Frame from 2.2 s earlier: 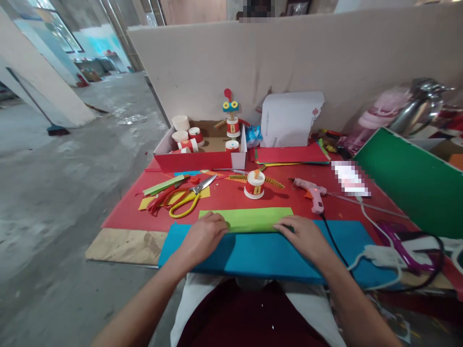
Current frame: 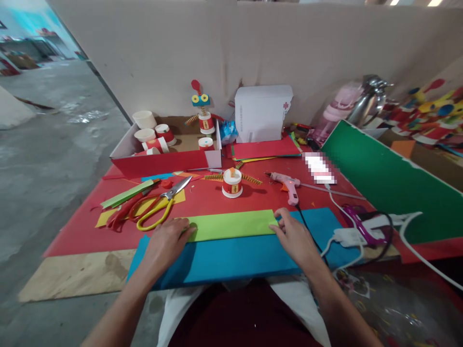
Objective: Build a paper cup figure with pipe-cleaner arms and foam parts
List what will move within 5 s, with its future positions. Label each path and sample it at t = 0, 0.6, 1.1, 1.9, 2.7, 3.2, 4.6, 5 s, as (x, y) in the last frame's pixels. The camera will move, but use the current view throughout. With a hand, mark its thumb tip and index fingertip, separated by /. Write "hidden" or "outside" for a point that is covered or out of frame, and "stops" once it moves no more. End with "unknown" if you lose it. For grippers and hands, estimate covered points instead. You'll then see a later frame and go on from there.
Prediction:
lime green paper sheet: (231, 226) (229, 227) (227, 226) (228, 226) (217, 238) (234, 250) (226, 244) (225, 232)
left hand: (192, 225)/(187, 234) (206, 238)/(230, 234) (204, 243)/(223, 226) (183, 268)/(180, 231) (219, 247)/(212, 245) (245, 255)/(241, 243) (229, 248)/(229, 240) (217, 242)/(209, 246)
right hand: (273, 224)/(272, 219) (262, 232)/(247, 213) (227, 271)/(226, 232) (254, 261)/(254, 229) (274, 239)/(288, 209) (247, 205)/(249, 214) (246, 205)/(249, 212) (245, 217)/(250, 223)

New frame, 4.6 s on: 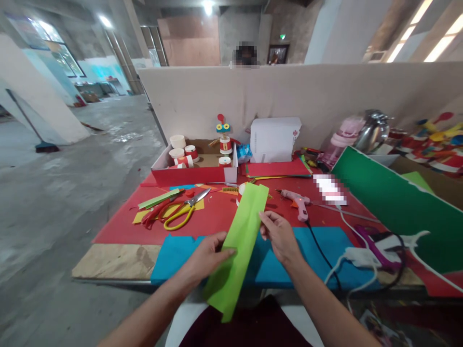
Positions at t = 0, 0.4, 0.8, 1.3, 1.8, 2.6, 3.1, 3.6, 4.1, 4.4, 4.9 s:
lime green paper sheet: (239, 246) (238, 235) (244, 227) (237, 241) (238, 238) stops
left hand: (242, 249)/(241, 245) (232, 242)/(224, 247) (221, 241)/(217, 250) (226, 259)/(228, 254) (221, 257)/(222, 258) (218, 245)/(213, 251) (217, 247)/(213, 251) (225, 250)/(222, 257) (224, 248)/(219, 254) (223, 250)/(219, 253) (234, 260)/(241, 253)
right hand: (258, 212)/(260, 221) (257, 223)/(261, 230) (255, 237)/(258, 251) (252, 256)/(245, 249) (248, 256)/(245, 256) (248, 243)/(253, 249) (248, 243)/(254, 249) (246, 249)/(249, 252) (246, 246)/(254, 252) (246, 246)/(254, 252) (251, 248)/(256, 252)

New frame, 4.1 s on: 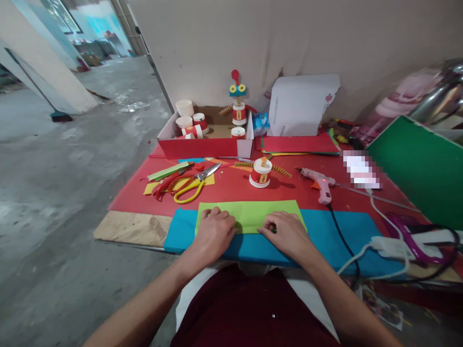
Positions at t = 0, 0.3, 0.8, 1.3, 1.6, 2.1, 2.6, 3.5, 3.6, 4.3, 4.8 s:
lime green paper sheet: (250, 216) (250, 216) (247, 216) (248, 216) (247, 216) (247, 216) (248, 216) (249, 216) (250, 215) (260, 206) (261, 205)
left hand: (235, 226)/(230, 231) (234, 227)/(230, 230) (246, 238)/(253, 232) (248, 242)/(252, 237) (249, 243)/(255, 236) (247, 244)/(262, 233) (248, 245)/(261, 235) (247, 244)/(263, 232) (251, 242)/(266, 229) (211, 210)/(214, 202) (215, 209)/(214, 213)
right hand: (258, 226)/(267, 232) (259, 226)/(267, 232) (265, 228)/(269, 233) (292, 227)/(294, 232) (293, 228)/(297, 233) (297, 228)/(300, 227) (281, 249)/(271, 229) (289, 254)/(305, 221) (279, 252)/(293, 217) (245, 251)/(243, 214) (245, 252)/(244, 215)

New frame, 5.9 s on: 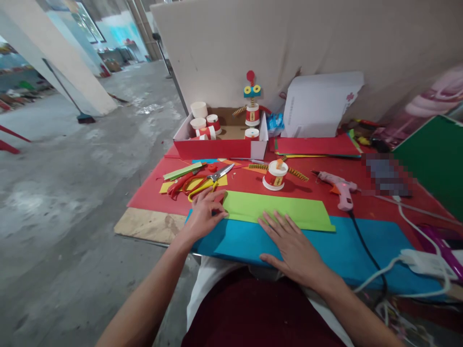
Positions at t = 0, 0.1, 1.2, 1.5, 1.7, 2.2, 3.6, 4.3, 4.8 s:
lime green paper sheet: (276, 209) (276, 210) (276, 211) (276, 210) (275, 211) (271, 212) (339, 202) (310, 206) (310, 219)
left hand: (225, 212)/(224, 216) (224, 212)/(224, 216) (270, 255)/(257, 219) (240, 246)/(232, 214) (224, 233)/(220, 206) (257, 245)/(256, 222) (296, 198)/(289, 206) (305, 232)/(292, 230) (300, 242)/(288, 238)

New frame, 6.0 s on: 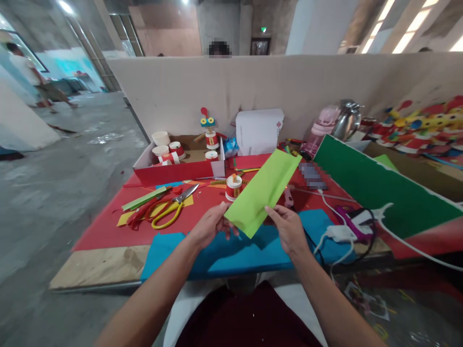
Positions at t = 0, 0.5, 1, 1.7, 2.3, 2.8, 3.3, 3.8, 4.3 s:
lime green paper sheet: (263, 192) (247, 218) (235, 225) (270, 202) (275, 194) (290, 187) (291, 186) (253, 206) (276, 197)
scissors with yellow and red handles: (174, 203) (174, 203) (174, 203) (174, 203) (173, 202) (175, 229) (218, 260) (213, 255) (213, 260)
left hand: (235, 205)/(240, 216) (242, 251)/(237, 264) (209, 265)/(207, 283) (237, 258)/(245, 270) (167, 212)/(165, 209) (185, 246)/(177, 245) (229, 276)/(222, 282) (246, 253)/(237, 235) (229, 272)/(223, 277)
right hand: (263, 207)/(265, 213) (242, 233)/(243, 238) (268, 215)/(271, 225) (255, 229)/(253, 234) (267, 215)/(271, 224) (273, 214)/(275, 217) (279, 208)/(278, 209) (247, 237)/(247, 232) (254, 234)/(258, 221)

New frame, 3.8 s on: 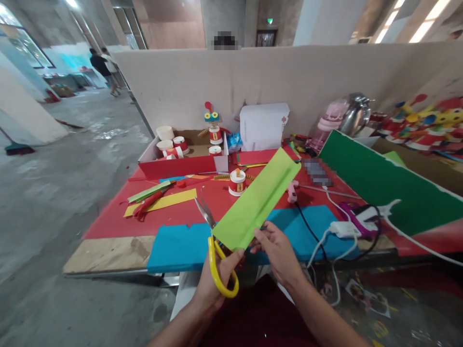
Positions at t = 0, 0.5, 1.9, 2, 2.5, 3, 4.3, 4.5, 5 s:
lime green paper sheet: (256, 200) (280, 192) (269, 196) (269, 196) (271, 196) (273, 200) (270, 199) stops
scissors with yellow and red handles: (216, 246) (216, 251) (232, 272) (232, 271) (233, 270) (234, 270) (234, 270) stops
left hand: (249, 245)/(240, 228) (232, 263)/(226, 268) (228, 284)/(224, 277) (228, 284)/(224, 278) (224, 284)/(224, 278) (222, 285)/(224, 277) (223, 284)/(225, 276) (223, 282)/(226, 274) (224, 286)/(227, 275)
right hand: (250, 230)/(250, 226) (257, 228)/(261, 216) (256, 236)/(257, 218) (256, 236)/(257, 219) (259, 237)/(259, 219) (264, 229)/(262, 214) (268, 226)/(266, 211) (265, 229)/(264, 214) (266, 230)/(264, 214)

